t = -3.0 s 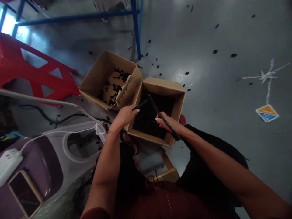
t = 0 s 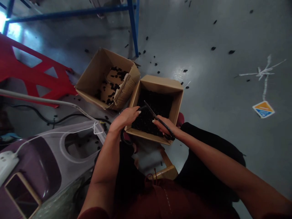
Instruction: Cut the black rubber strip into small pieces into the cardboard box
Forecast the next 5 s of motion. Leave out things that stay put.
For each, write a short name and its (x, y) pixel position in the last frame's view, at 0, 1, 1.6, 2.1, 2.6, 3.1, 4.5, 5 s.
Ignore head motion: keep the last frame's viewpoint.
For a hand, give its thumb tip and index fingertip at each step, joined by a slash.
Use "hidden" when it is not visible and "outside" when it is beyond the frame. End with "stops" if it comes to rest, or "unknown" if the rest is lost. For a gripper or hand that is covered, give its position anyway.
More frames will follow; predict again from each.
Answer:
long black rubber strip: (138, 110) (137, 103) (138, 107) (138, 107) (138, 109) (137, 105) (139, 105) (139, 107)
left hand: (139, 112)/(142, 111) (143, 104)/(143, 100) (145, 107)/(147, 103) (144, 106)/(147, 105) (142, 108)/(145, 108) (141, 104)/(144, 103) (142, 105)/(145, 105) (144, 107)/(147, 109)
right hand: (153, 121)/(156, 123) (152, 118)/(152, 113) (151, 118)/(152, 115) (153, 117)/(155, 118) (153, 120)/(154, 121) (151, 120)/(154, 122) (150, 120)/(151, 117) (149, 121)/(152, 117)

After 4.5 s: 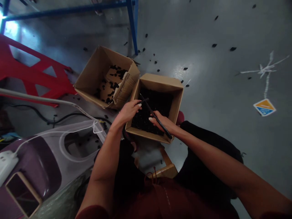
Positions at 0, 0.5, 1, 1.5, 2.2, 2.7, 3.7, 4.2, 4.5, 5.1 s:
left hand: (141, 104)/(144, 104) (143, 106)/(146, 108) (143, 105)/(145, 105) (143, 106)/(142, 110) (143, 105)/(143, 109) (137, 100)/(140, 99) (143, 103)/(144, 106) (144, 105)/(146, 108) (142, 105)/(144, 109) (142, 105)/(143, 110)

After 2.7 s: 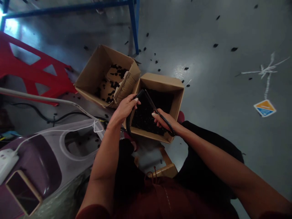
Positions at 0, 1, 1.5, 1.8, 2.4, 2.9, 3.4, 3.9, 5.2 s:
black-handled scissors: (157, 112) (156, 113) (156, 113) (156, 113) (156, 114) (155, 119) (155, 120) (157, 124) hidden
long black rubber strip: (134, 100) (139, 103) (139, 105) (137, 107) (137, 107) (137, 110) (139, 111) (143, 112) (142, 210)
left hand: (138, 99)/(141, 98) (144, 103)/(145, 105) (145, 104)/(146, 107) (143, 104)/(145, 108) (143, 104)/(144, 109) (143, 107)/(143, 113) (144, 109)/(144, 114) (147, 110)/(149, 112) outside/(140, 179)
right hand: (152, 115)/(154, 116) (151, 117)/(152, 114) (151, 117)/(153, 116) (152, 117)/(154, 117) (153, 118)/(154, 118) (152, 121)/(153, 122) (152, 123)/(154, 124) (151, 123)/(154, 125) unknown

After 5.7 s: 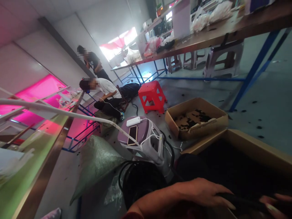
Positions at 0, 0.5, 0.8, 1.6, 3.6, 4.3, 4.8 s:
black-handled scissors: hidden (283, 216) outside (251, 217) (252, 205) outside (244, 210)
long black rubber strip: (233, 199) (225, 177) (214, 167) (223, 176) (228, 172) (224, 174) (224, 177)
left hand: (240, 214)/(238, 199) (223, 180)/(225, 175) (216, 169)/(216, 163) (227, 180)/(227, 174) (232, 176)/(232, 174) (231, 180)/(230, 176) (233, 184)/(232, 179)

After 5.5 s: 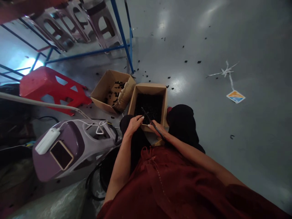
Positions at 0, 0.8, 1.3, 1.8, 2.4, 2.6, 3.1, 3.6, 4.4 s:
black-handled scissors: (152, 123) (153, 123) (155, 123) (156, 129) (151, 127) (150, 127) (150, 126) (151, 125) (157, 119)
long black rubber strip: (140, 119) (141, 118) (139, 118) (137, 119) (137, 121) (137, 120) (137, 120) (138, 119) (145, 125)
left hand: (144, 117)/(145, 120) (144, 117)/(144, 116) (141, 119)/(142, 116) (137, 120)/(138, 116) (138, 121)/(140, 119) (138, 120)/(140, 119) (139, 119)/(140, 118) (140, 118)/(141, 118) (146, 126)/(147, 123)
right hand: (149, 126)/(150, 126) (150, 126)/(152, 127) (151, 124)/(152, 126) (152, 132)/(152, 130) (147, 131)/(147, 127) (145, 130)/(146, 126) (147, 128)/(148, 128) (149, 128)/(150, 127) (151, 121)/(154, 120)

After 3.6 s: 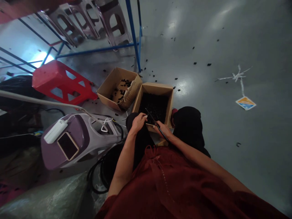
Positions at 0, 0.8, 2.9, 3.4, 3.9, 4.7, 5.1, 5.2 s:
black-handled scissors: (156, 125) (163, 119) (168, 128) (168, 128) (169, 123) (166, 118) (163, 129) (161, 133)
long black rubber strip: (144, 117) (150, 123) (147, 137) (147, 137) (149, 136) (154, 128) (139, 117) (139, 119)
left hand: (146, 116)/(147, 117) (152, 124)/(153, 122) (158, 151)/(156, 149) (130, 155)/(132, 156) (134, 151)/(135, 147) (151, 130)/(153, 124) (138, 121)/(140, 118) (139, 121)/(140, 117)
right hand: (154, 127)/(155, 126) (157, 120)/(159, 119) (163, 134)/(163, 129) (163, 133)/(163, 128) (164, 130)/(165, 124) (159, 123)/(161, 118) (159, 134)/(160, 130) (158, 136)/(157, 132)

